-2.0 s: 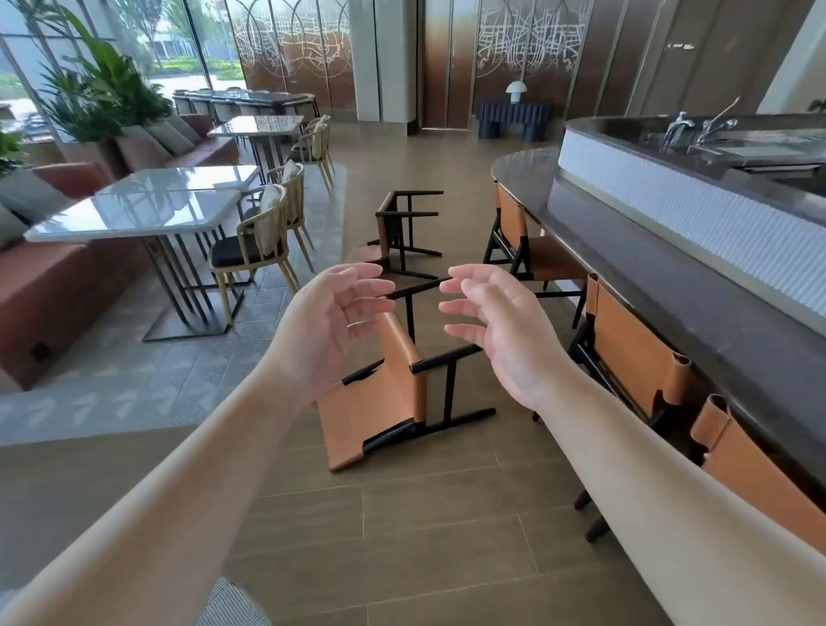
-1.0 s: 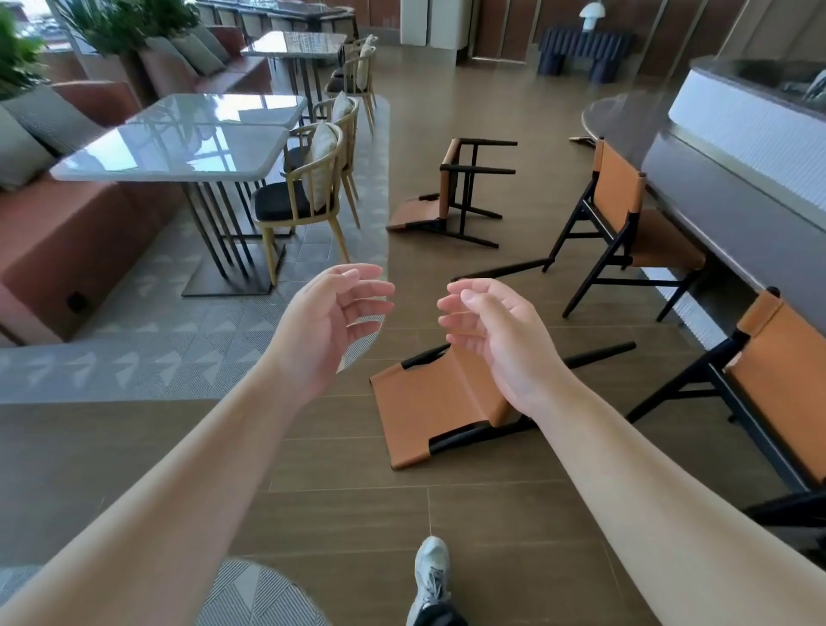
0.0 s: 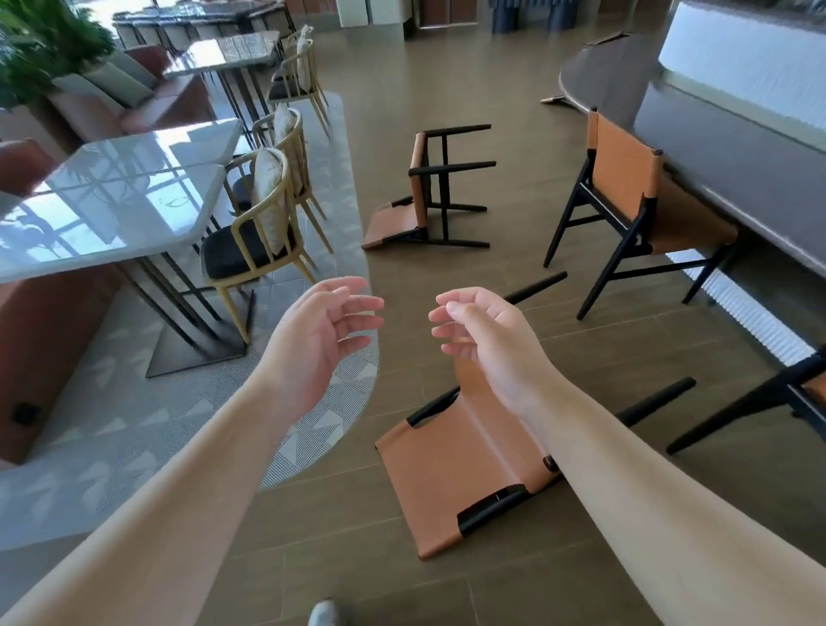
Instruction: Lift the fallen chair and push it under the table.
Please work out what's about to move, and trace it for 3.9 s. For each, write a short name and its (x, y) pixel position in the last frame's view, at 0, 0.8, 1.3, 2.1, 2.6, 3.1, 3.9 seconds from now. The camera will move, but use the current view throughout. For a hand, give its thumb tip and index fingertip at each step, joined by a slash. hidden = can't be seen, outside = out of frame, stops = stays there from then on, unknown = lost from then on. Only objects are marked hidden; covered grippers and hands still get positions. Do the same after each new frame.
left hand: (344, 294)/(368, 285) (313, 229)/(334, 234) (369, 307)/(382, 310) (418, 432)/(421, 433) (411, 473)/(413, 472) (391, 483)/(414, 478) (397, 487)/(418, 476)
right hand: (452, 307)/(436, 304) (348, 246)/(348, 245) (392, 327)/(392, 325) (426, 449)/(425, 447) (415, 485)/(416, 481) (407, 514)/(418, 491) (407, 515)/(416, 489)

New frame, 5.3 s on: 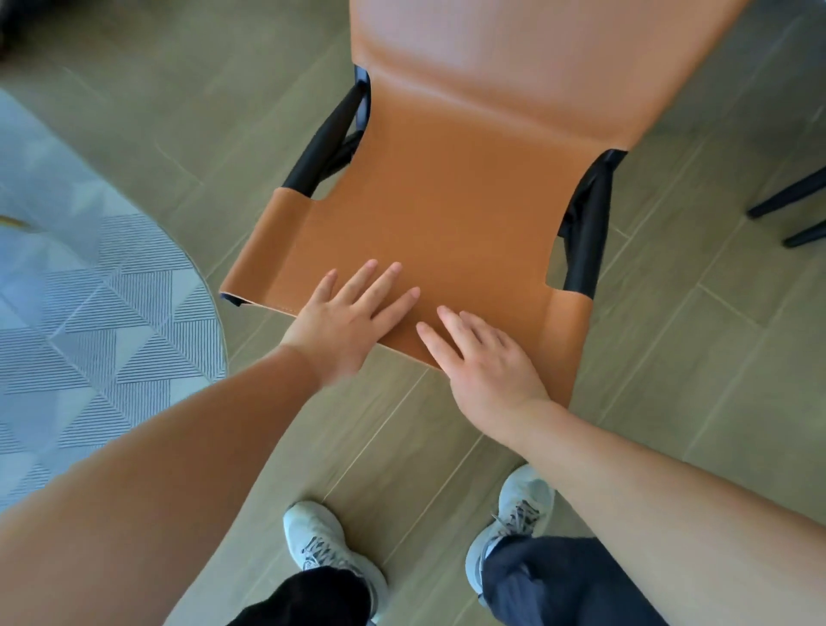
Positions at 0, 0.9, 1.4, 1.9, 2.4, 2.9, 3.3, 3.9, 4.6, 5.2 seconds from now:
orange leather chair with black frame: (484, 129) outside outside outside outside outside outside outside outside outside
left hand: (362, 333)/(415, 283) outside outside outside outside outside outside outside outside outside
right hand: (467, 383)/(430, 326) outside outside outside outside outside outside outside outside outside

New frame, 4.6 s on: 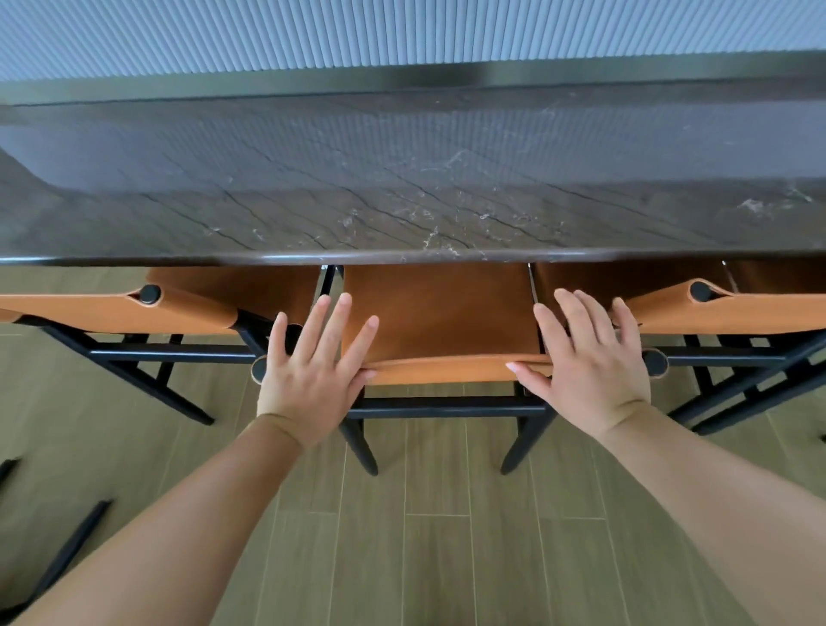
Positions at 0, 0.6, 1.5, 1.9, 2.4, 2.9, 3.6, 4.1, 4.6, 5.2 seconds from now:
orange leather chair with black frame: (441, 368) (436, 337) (420, 309) (429, 311) (427, 302) (425, 309) (438, 320) (420, 317) (439, 321) (430, 325)
left hand: (368, 363)/(363, 313) (364, 298)/(363, 243) (339, 238)/(344, 190) (348, 246)/(352, 199) (357, 229)/(355, 181) (349, 242)/(350, 192) (368, 266)/(372, 224) (346, 254)/(346, 222) (369, 275)/(369, 234) (362, 270)/(356, 237)
right hand: (517, 358)/(549, 306) (515, 301)/(537, 238) (486, 254)/(505, 196) (499, 251)/(515, 185) (503, 237)/(516, 183) (497, 246)/(509, 193) (515, 267)/(528, 216) (492, 268)/(500, 225) (516, 268)/(523, 217) (504, 273)/(512, 225)

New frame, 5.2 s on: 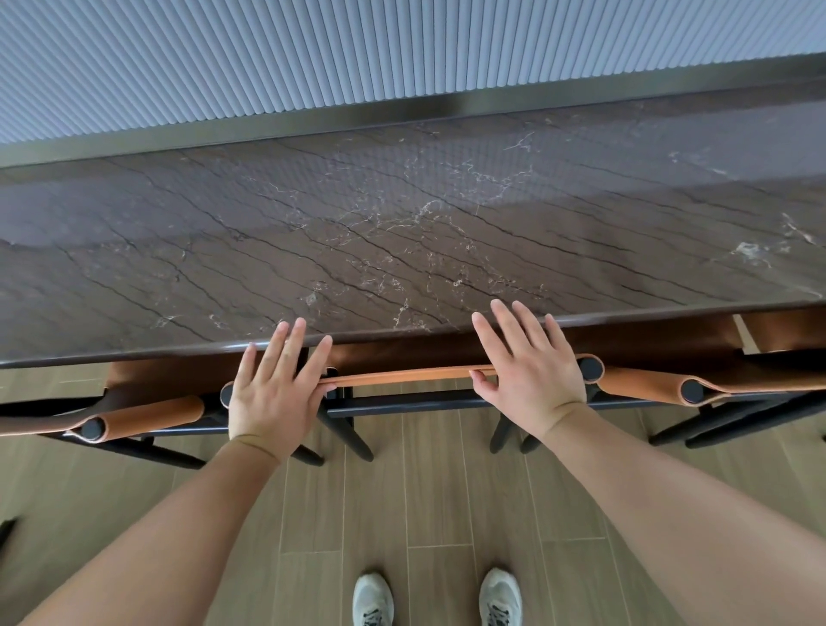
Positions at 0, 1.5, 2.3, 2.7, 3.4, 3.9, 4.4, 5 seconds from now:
orange leather chair with black frame: (413, 382) (414, 385) (450, 373) (450, 373) hidden hidden hidden hidden
left hand: (325, 376)/(316, 336) (356, 414)/(345, 364) outside outside unknown
right hand: (480, 366)/(485, 314) (463, 403)/(464, 354) (49, 595)/(46, 595) outside unknown

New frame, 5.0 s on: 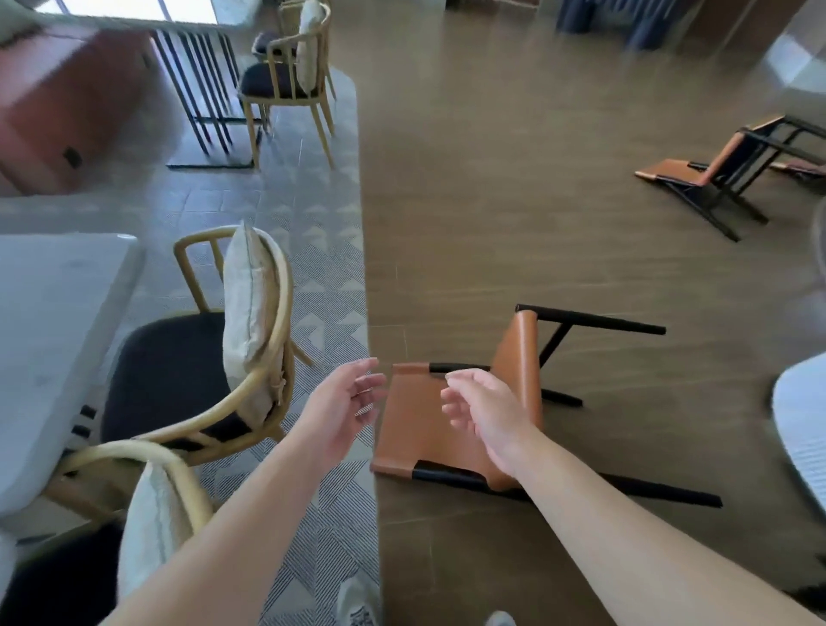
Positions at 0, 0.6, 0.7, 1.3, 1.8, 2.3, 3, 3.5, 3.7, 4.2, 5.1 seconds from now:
orange leather chair with black frame: (503, 413) (503, 413) (503, 413) (503, 413) (503, 413) (503, 413) (478, 425) (483, 426) (485, 426) (485, 425) (490, 421)
left hand: (370, 366)/(379, 363) (400, 326)/(408, 327) (408, 314)/(414, 314) (430, 280)/(436, 281) (409, 318)/(411, 318) (394, 381)/(398, 376) (382, 400)/(402, 399) (388, 408)/(406, 406) (390, 408)/(407, 403) (392, 403)/(405, 403) (395, 398)/(411, 396)
right hand: (453, 379)/(444, 382) (466, 340)/(457, 342) (471, 329)/(462, 332) (493, 287)/(485, 287) (436, 333)/(434, 327) (408, 396)/(414, 390) (378, 432)/(398, 413) (375, 432)/(397, 411) (378, 427)/(401, 408) (382, 425)/(396, 407) (382, 424)/(395, 401)

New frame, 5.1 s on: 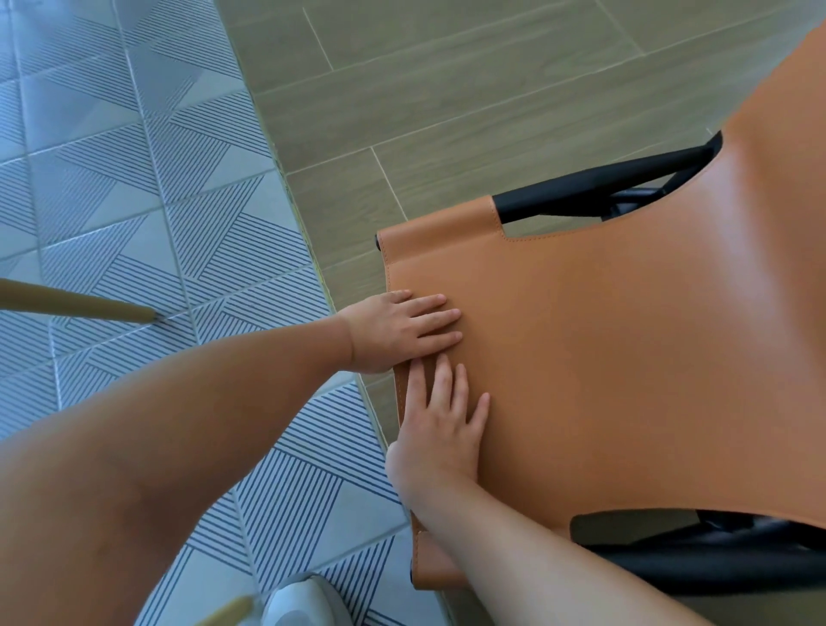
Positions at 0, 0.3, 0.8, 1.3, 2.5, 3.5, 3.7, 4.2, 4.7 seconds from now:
orange leather chair with black frame: (736, 329) (814, 311) outside hidden hidden hidden hidden hidden hidden
left hand: (416, 345)/(460, 325) (437, 332)/(492, 310) (779, 180)/outside unknown
right hand: (402, 434)/(419, 355) (420, 451)/(440, 341) outside unknown

